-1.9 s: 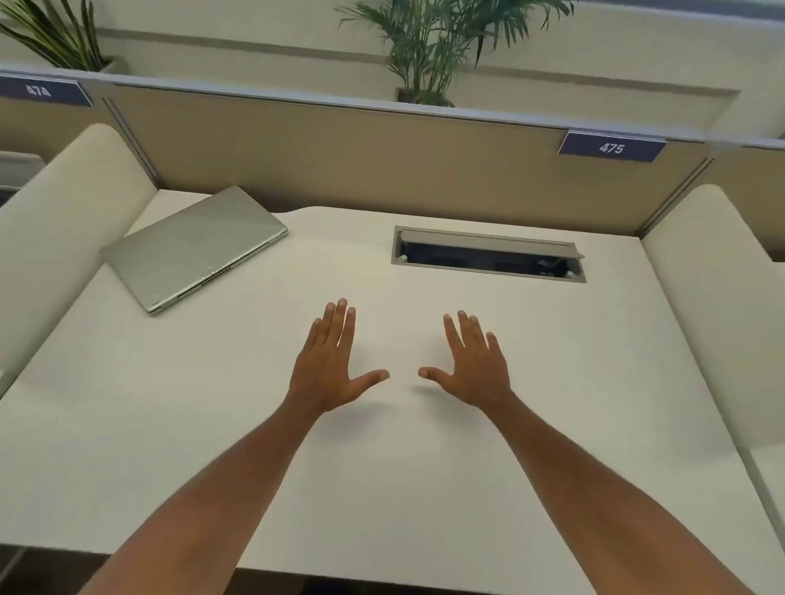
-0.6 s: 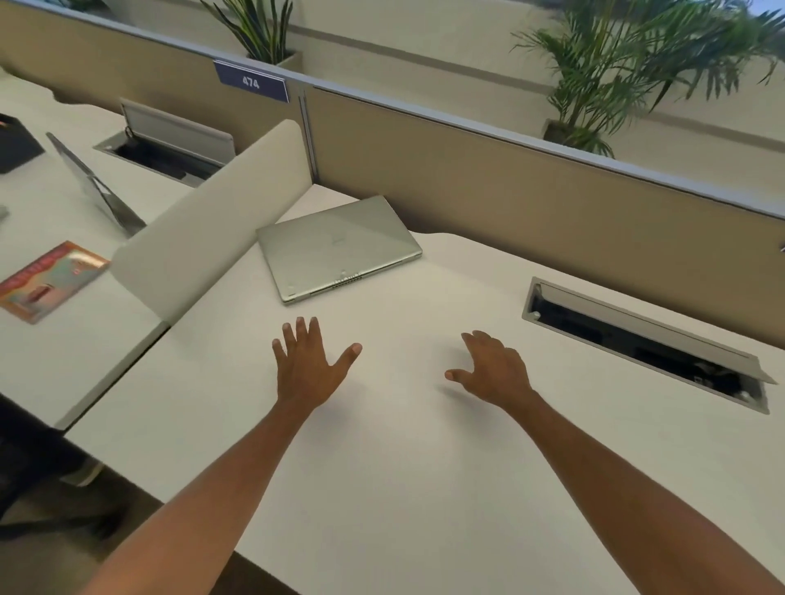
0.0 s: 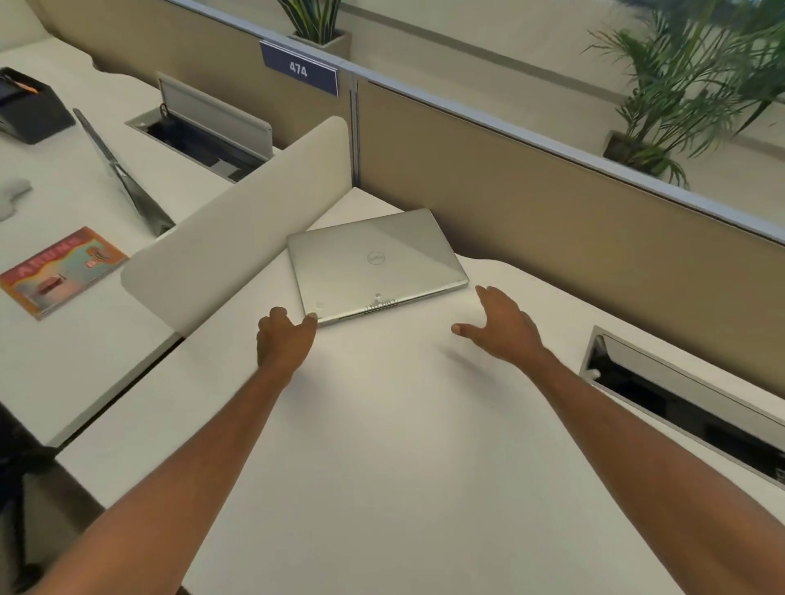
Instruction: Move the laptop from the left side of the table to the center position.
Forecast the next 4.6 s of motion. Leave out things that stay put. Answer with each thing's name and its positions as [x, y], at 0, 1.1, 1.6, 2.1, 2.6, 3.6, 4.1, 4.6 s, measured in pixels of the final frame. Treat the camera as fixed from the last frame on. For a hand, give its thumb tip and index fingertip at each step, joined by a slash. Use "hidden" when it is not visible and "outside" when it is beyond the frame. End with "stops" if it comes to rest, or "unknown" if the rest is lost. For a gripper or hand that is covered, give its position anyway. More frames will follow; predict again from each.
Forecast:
silver Dell laptop: [377, 263] [375, 260] [375, 261] [375, 271] [381, 282] [515, 391] [630, 508] outside
left hand: [312, 314]/[285, 314] [323, 277]/[303, 287] [313, 266]/[295, 283] [292, 273]/[297, 284] [285, 272]/[295, 290] [389, 342]/[390, 368] [488, 419]/[485, 447] [565, 505]/[547, 501]
right hand: [455, 324]/[482, 287] [426, 246]/[438, 253] [433, 240]/[441, 245] [440, 249]/[446, 260] [455, 256]/[457, 273] [641, 396]/[620, 402] outside/[766, 559] outside

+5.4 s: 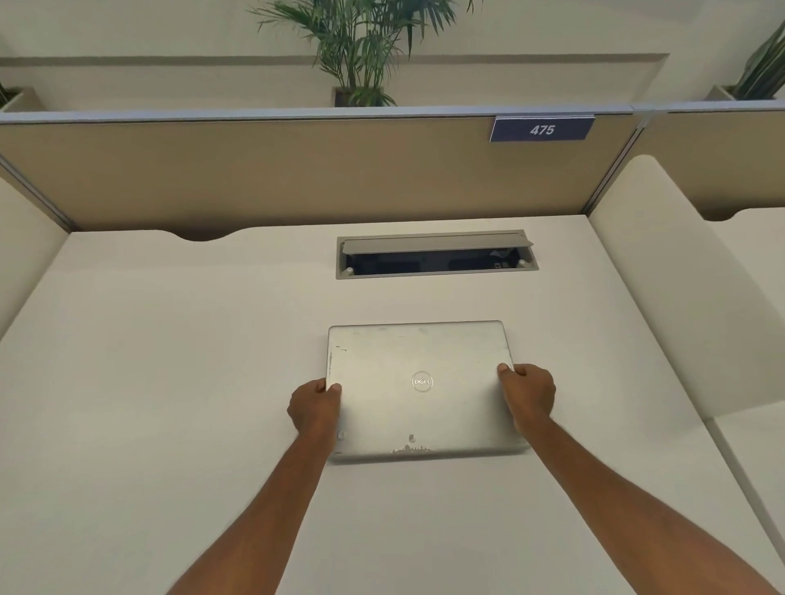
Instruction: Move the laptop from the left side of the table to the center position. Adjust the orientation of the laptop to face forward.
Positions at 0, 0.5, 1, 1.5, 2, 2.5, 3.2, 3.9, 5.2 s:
left hand: [332, 390]/[337, 398] [334, 394]/[334, 407] [339, 390]/[334, 390] [421, 439]/[422, 449] [416, 413]/[422, 421] [413, 423]/[424, 425] [376, 399]/[382, 407] [362, 361]/[373, 376] [358, 395]/[354, 407]
right hand: [505, 370]/[516, 385] [505, 369]/[514, 388] [501, 370]/[507, 380] [434, 340]/[445, 315] [400, 341]/[413, 324] [403, 343]/[413, 325] [437, 330]/[457, 332] [476, 370]/[485, 375] [476, 370]/[485, 372]

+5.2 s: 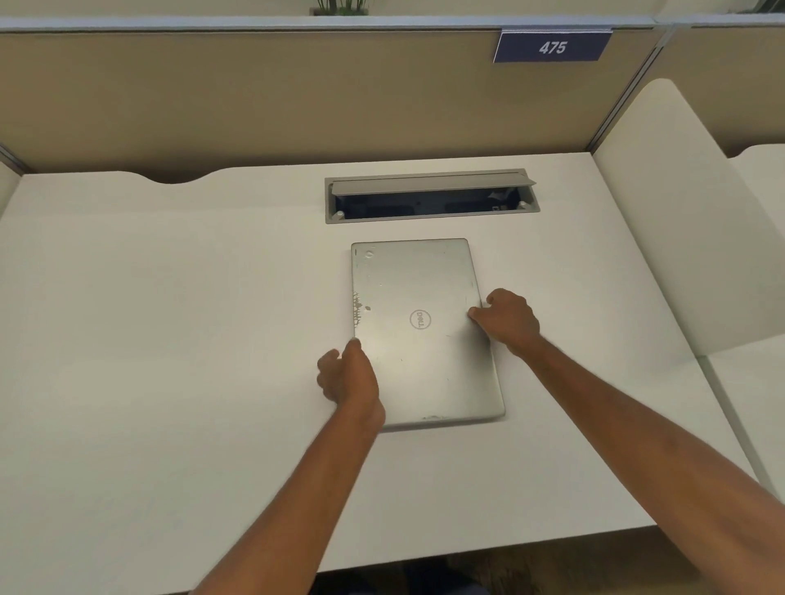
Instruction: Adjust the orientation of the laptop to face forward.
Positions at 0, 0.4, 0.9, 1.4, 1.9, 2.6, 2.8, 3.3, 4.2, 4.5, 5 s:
silver Dell laptop: [421, 325] [421, 325] [422, 324] [422, 324] [433, 329] [439, 325] [434, 329] stops
left hand: [356, 341]/[352, 354] [393, 402]/[402, 416] [420, 402]/[425, 408] [419, 412]/[426, 414] [417, 420]/[419, 427] [344, 348]/[343, 359] [337, 330]/[337, 342] [333, 332]/[325, 334] [360, 339]/[349, 342] [380, 375]/[327, 327] [382, 401]/[324, 339]
right hand: [477, 314]/[485, 316] [437, 287]/[455, 258] [397, 271]/[412, 243] [393, 261]/[408, 245] [420, 255]/[432, 253] [503, 275]/[515, 284] [510, 297]/[518, 311] [514, 317]/[529, 333] [515, 310]/[522, 329] [505, 330]/[521, 331] [499, 386]/[534, 334]

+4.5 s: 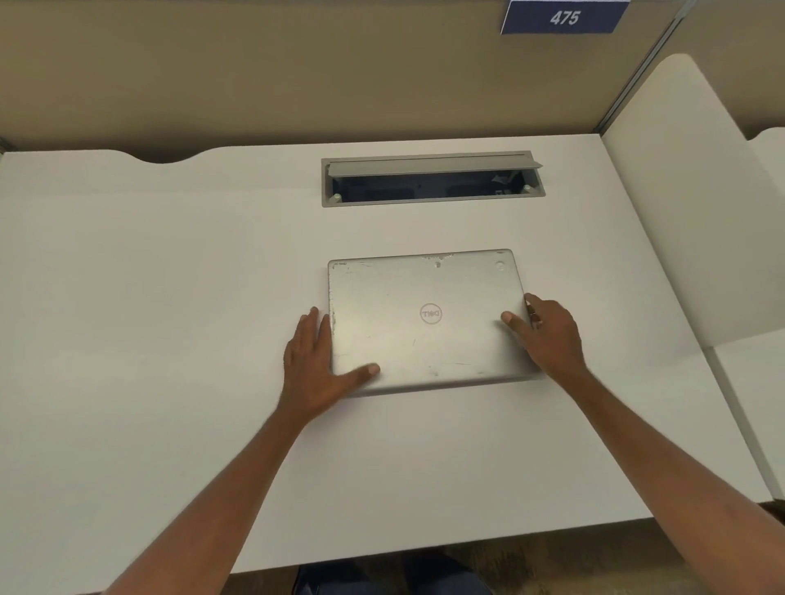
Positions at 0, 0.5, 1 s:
left hand: [377, 365]/[323, 315] [379, 391]/[320, 327] [378, 389]/[319, 326]
right hand: [507, 319]/[523, 320] [500, 376]/[536, 324] [499, 375]/[535, 323]

